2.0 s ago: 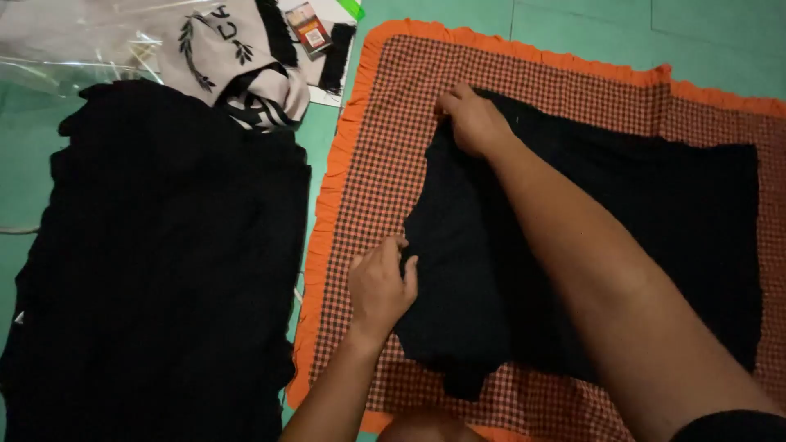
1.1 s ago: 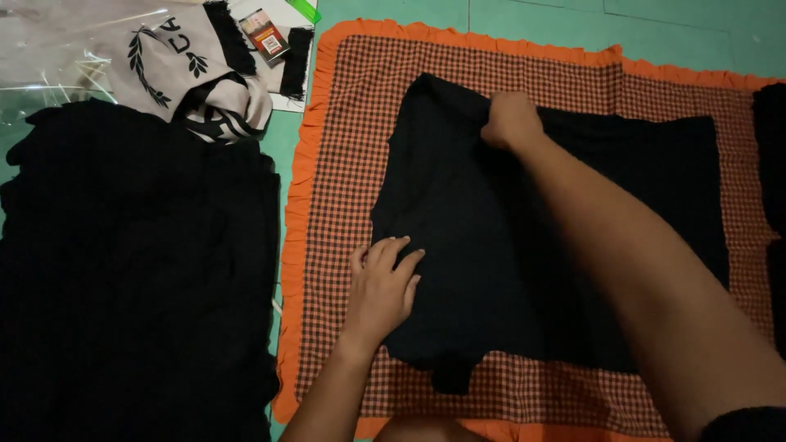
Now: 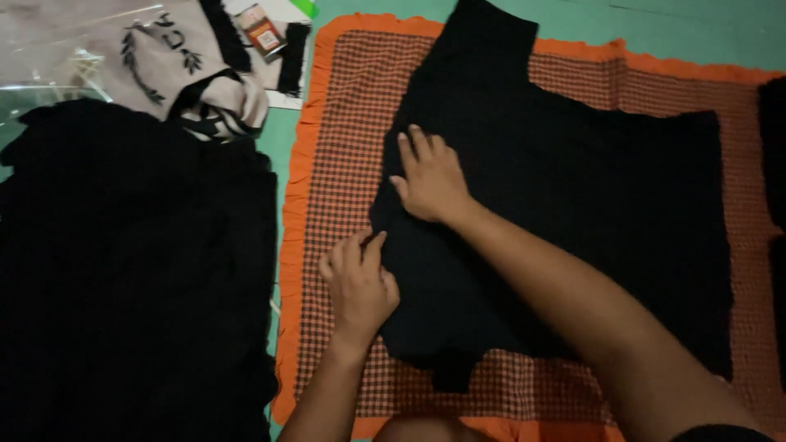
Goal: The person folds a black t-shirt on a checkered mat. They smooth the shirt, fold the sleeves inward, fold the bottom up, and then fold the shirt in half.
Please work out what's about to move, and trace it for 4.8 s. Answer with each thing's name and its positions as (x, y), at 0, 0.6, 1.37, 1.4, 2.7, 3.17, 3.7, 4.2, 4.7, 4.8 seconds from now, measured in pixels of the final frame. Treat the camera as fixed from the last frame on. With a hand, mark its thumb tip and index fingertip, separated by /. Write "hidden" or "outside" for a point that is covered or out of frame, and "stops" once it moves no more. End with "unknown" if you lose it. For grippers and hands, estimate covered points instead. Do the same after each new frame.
black t-shirt: (550, 228) (547, 227) (573, 225) (573, 225) (579, 240) (577, 245) (582, 241) (580, 238) (588, 247) (588, 249)
left hand: (377, 271)/(384, 237) (373, 279)/(380, 232) (453, 201)/(453, 184) (474, 181)/(475, 168) (500, 331)/(430, 284) (386, 304)/(368, 319) (372, 308)/(365, 314) (397, 334)/(370, 339) (419, 320)/(407, 327) (419, 328)/(407, 336)
right hand: (395, 180)/(403, 138) (466, 129)/(465, 111) (732, 200)/(747, 178) (728, 199)/(743, 176) (577, 331)/(616, 273) (460, 380)/(464, 348) (426, 364)/(428, 357) (439, 401)/(431, 358) (467, 376)/(455, 354) (466, 377)/(452, 353)

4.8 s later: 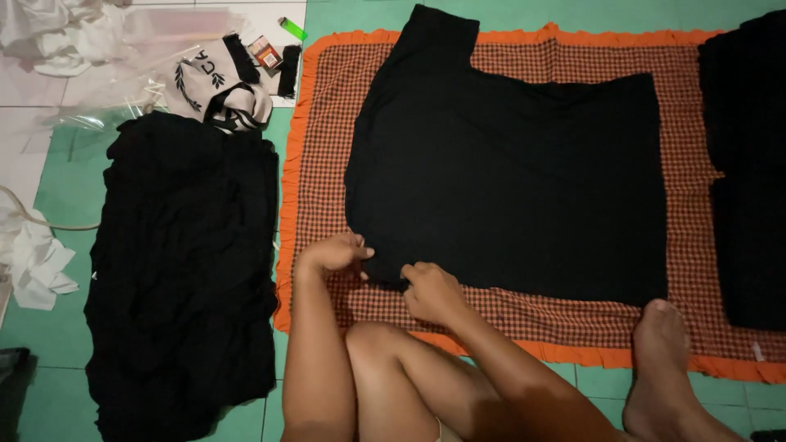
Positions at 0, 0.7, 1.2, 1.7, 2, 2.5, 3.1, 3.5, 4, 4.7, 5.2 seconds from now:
left hand: (376, 253)/(365, 258) (348, 270)/(335, 282) (424, 218)/(390, 184) (426, 218)/(389, 182) (433, 228)/(391, 184) (422, 216)/(416, 199) (468, 221)/(471, 189) (517, 91)/(523, 79) (533, 89)/(531, 82) (534, 64)/(511, 73) (476, 59)/(458, 55)
right hand: (411, 289)/(404, 274) (422, 275)/(415, 267) (421, 285)/(443, 220) (422, 287)/(442, 221) (424, 277)/(444, 219) (490, 185)/(510, 172) (624, 210)/(630, 192) (633, 96)/(661, 83) (640, 94)/(654, 89) (655, 83)/(660, 61) (650, 88)/(657, 61)

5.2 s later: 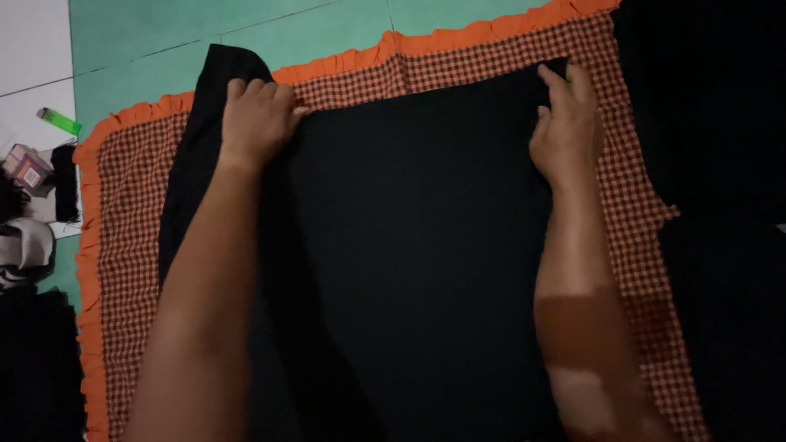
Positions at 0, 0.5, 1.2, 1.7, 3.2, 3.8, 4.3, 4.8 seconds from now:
black t-shirt: (375, 268) (370, 267) (374, 267) (367, 268) (371, 293) (375, 285) (366, 292) (365, 288)
left hand: (308, 107)/(284, 107) (429, 173)/(410, 126) (463, 192)/(412, 135) (453, 197)/(426, 156) outside/(447, 433) outside/(451, 437) outside/(449, 432) outside/(443, 429)
right hand: (546, 106)/(545, 68) (550, 106)/(544, 66) (540, 119)/(547, 81) (604, 260)/(622, 273) (626, 414)/(629, 420) (600, 376)/(614, 348) (573, 402)/(607, 360) (613, 380)/(633, 349)

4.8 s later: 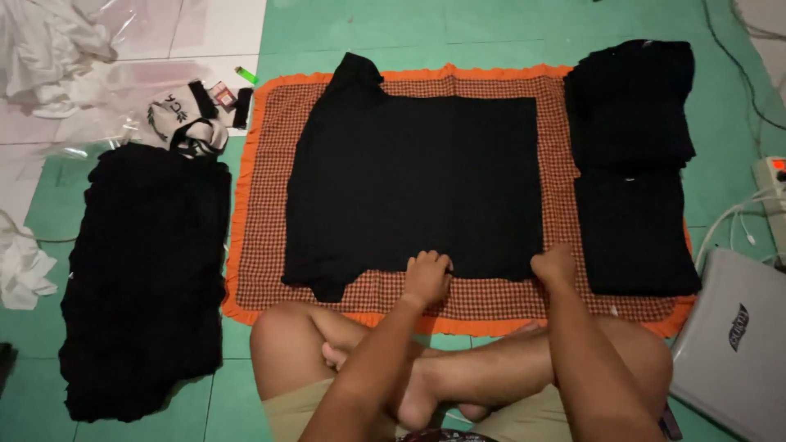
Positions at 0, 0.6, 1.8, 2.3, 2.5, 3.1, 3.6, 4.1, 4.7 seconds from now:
black t-shirt: (415, 184) (415, 186) (402, 176) (391, 171) (393, 171) (404, 173) (414, 184) (403, 181) (407, 186)
left hand: (450, 277)/(445, 269) (400, 249)/(394, 240) (313, 223)/(295, 214) (302, 221)/(285, 213) (303, 221)/(284, 212) (295, 234)/(283, 231) (296, 250)/(289, 252) (296, 270)/(288, 277) (296, 246)/(294, 251)
right hand: (544, 260)/(558, 251) (515, 245)/(535, 224) (323, 173)/(316, 143) (303, 161)/(304, 127) (299, 161)/(304, 131) (292, 201)/(299, 169) (294, 218)/(298, 184) (328, 281)/(331, 260) (335, 292)/(334, 275)

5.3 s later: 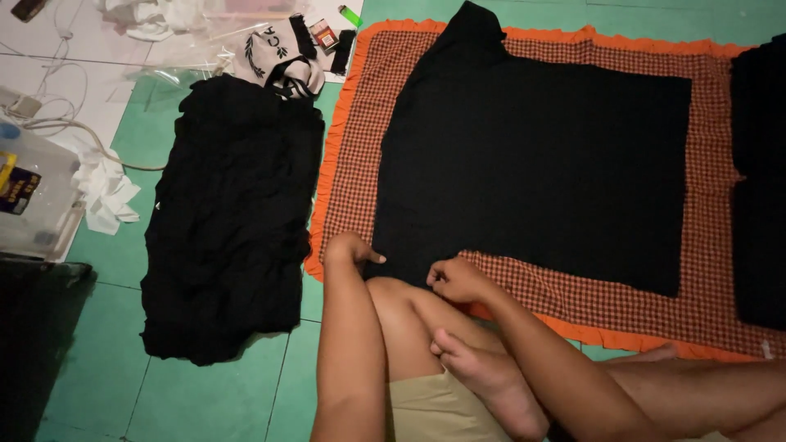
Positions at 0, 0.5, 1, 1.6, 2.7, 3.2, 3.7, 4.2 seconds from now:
left hand: (386, 265)/(362, 272) (414, 199)/(397, 178) (444, 200)/(418, 173) (483, 257)/(489, 244) (497, 247)/(485, 237) (431, 179)/(409, 153) (524, 244)/(518, 192) (524, 244)/(518, 192)
right hand: (431, 286)/(431, 283) (437, 233)/(443, 207) (500, 223)/(509, 192) (657, 280)/(659, 274) (650, 283)/(668, 282) (628, 275)/(635, 234) (561, 224)/(585, 186) (643, 246)/(685, 222)

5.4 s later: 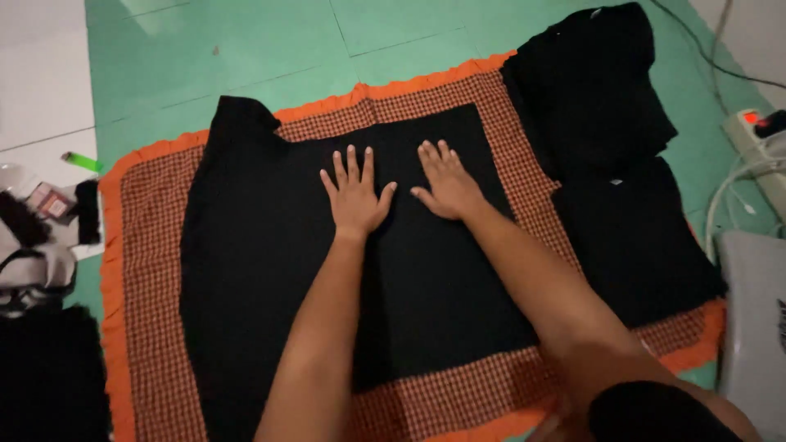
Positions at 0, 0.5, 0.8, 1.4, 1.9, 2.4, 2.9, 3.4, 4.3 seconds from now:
left hand: (395, 186)/(369, 151) (403, 186)/(373, 149) (403, 184)/(373, 148) (365, 180)/(332, 146) (250, 206)/(223, 177) (249, 208)/(217, 175) (349, 183)/(320, 152) stops
right hand: (414, 192)/(421, 150) (424, 158)/(439, 115) (451, 129)/(468, 96) (419, 161)/(435, 117) (416, 162)/(432, 118) (429, 142)/(452, 101) (395, 167)/(397, 130) (456, 135)/(471, 101) (413, 216)/(424, 170)

